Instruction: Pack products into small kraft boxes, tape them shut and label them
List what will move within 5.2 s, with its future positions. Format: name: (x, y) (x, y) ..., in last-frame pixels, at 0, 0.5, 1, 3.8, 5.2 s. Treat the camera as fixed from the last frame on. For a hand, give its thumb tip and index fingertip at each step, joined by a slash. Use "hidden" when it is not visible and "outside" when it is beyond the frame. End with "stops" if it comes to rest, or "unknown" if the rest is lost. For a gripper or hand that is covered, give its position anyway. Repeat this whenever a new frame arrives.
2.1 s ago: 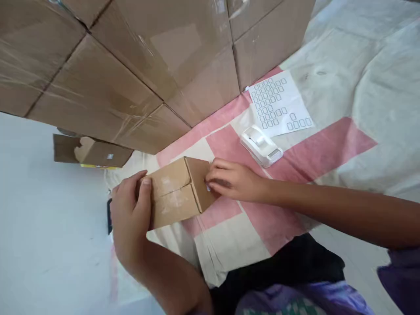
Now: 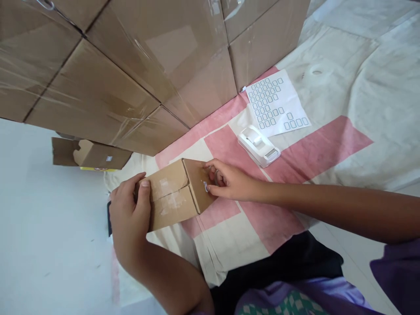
small kraft box: (178, 192) (178, 191) (177, 192) (270, 114) hidden
small kraft box: (101, 156) (101, 156) (101, 156) (101, 156) (152, 216)
yellow snack box: (92, 169) (92, 169) (92, 169) (92, 169) (182, 263)
left hand: (143, 182)/(146, 175) (143, 182)/(147, 174) (143, 182)/(147, 174) (176, 224)/(174, 216) (172, 284)/(157, 271)
right hand: (207, 189)/(204, 172) (206, 186)/(202, 171) (213, 191)/(202, 178) (234, 77)/(264, 65) (163, 240)/(182, 227)

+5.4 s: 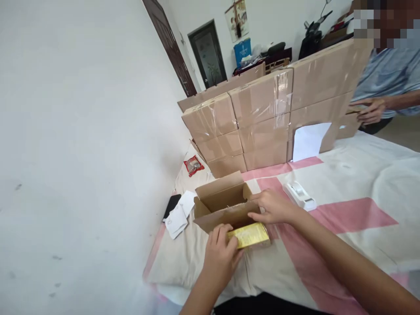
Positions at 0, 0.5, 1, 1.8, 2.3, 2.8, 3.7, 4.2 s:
small kraft box: (224, 206) (228, 200) (251, 198) (250, 217) (240, 216) (232, 207) stops
yellow snack box: (248, 236) (263, 264) (247, 167) (248, 196) (235, 201) (239, 211) (244, 205) hidden
left hand: (241, 245)/(239, 242) (241, 277)/(240, 264) (239, 182)/(216, 166) (233, 201)/(232, 182) (219, 205)/(222, 188) (229, 218)/(235, 208) (214, 197)/(211, 185) (212, 214)/(202, 197)
right hand: (249, 213)/(257, 213) (253, 228)/(248, 211) (265, 219)/(260, 208) (275, 210)/(267, 196) (254, 216)/(254, 216) (256, 199)/(258, 198) (267, 193)/(258, 202) (255, 201)/(251, 191)

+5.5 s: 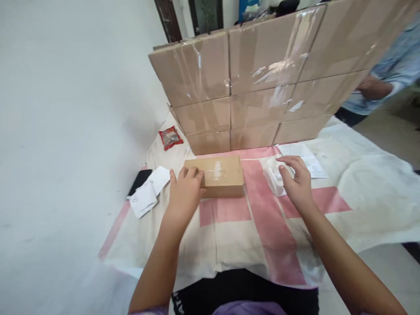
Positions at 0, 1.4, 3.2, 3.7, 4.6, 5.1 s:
small kraft box: (215, 177) (206, 177) (206, 177) (195, 169) (214, 164) (206, 162)
left hand: (207, 185)/(208, 175) (283, 191)/(276, 172) (280, 183)/(304, 190) (201, 144)/(211, 140) (213, 159)/(216, 151) (213, 157)/(220, 151)
right hand: (278, 166)/(274, 161) (283, 190)/(288, 197) unknown

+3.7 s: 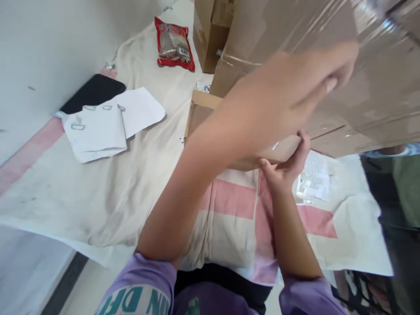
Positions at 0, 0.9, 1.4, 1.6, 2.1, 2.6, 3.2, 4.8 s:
small kraft box: (226, 131) (245, 141) (233, 129) (232, 130) (229, 131) (225, 130) (220, 129) (189, 127)
strip of clear tape: hidden (266, 139) (257, 129) (256, 128) (251, 127) (252, 125) (248, 127) (230, 122)
left hand: (315, 87)/(327, 93) (289, 135)/(300, 122) (263, 127)/(275, 123) (263, 119)/(280, 116) (266, 111)/(283, 84) (267, 113)/(289, 65) (254, 127)/(282, 91) (348, 170)/(370, 169)
right hand: (256, 164)/(295, 128) (257, 164)/(265, 143) (253, 164)/(265, 140) (253, 163)/(266, 141) (252, 165)/(268, 142) (253, 163)/(267, 141) (253, 163)/(264, 140) (310, 173)/(324, 169)

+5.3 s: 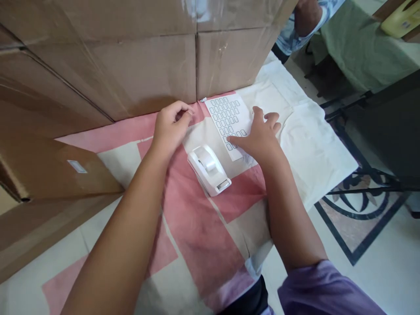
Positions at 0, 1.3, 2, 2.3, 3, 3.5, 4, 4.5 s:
small kraft box: (43, 197) (43, 197) (43, 197) (43, 197) (43, 197) (43, 197) (43, 197) (31, 204)
white sheet of labels: (230, 123) (218, 99) (218, 95) (219, 100) (221, 97) (229, 129) stops
small white label sticker: hidden hidden hidden hidden hidden (208, 119) (234, 112) (87, 183)
left hand: (190, 113)/(194, 116) (214, 134)/(212, 115) (206, 125)/(203, 124) (202, 122)/(203, 126) (204, 122)/(205, 128) (203, 118)/(202, 126) unknown
right hand: (227, 138)/(249, 111) (217, 119)/(237, 78) (217, 124)/(230, 86) (216, 119)/(229, 91) (229, 114)/(235, 103) (218, 121)/(225, 105) (208, 106)/(205, 125) (63, 169)/(100, 181)

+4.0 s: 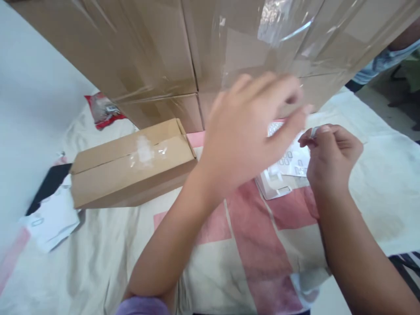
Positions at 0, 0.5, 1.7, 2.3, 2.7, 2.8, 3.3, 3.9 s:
small kraft box: (135, 164) (140, 171) (135, 170) (141, 174) (149, 171) (152, 171) (161, 166) (158, 163)
small white label sticker: (314, 132) (206, 159) (193, 169) (197, 171) hidden hidden hidden hidden
left hand: (289, 109)/(282, 118) (171, 137)/(170, 144) (171, 139)/(174, 139) (191, 166)/(192, 167) (184, 164)/(192, 161) (187, 165)/(196, 162) (202, 175)/(207, 167) (199, 173)/(205, 166)
right hand: (295, 126)/(282, 139) (204, 148)/(207, 161) (193, 163)/(198, 172) (197, 172)/(198, 177) (196, 179)/(194, 176) (197, 179)/(195, 173) (200, 182)/(199, 175) (203, 178)/(201, 176)

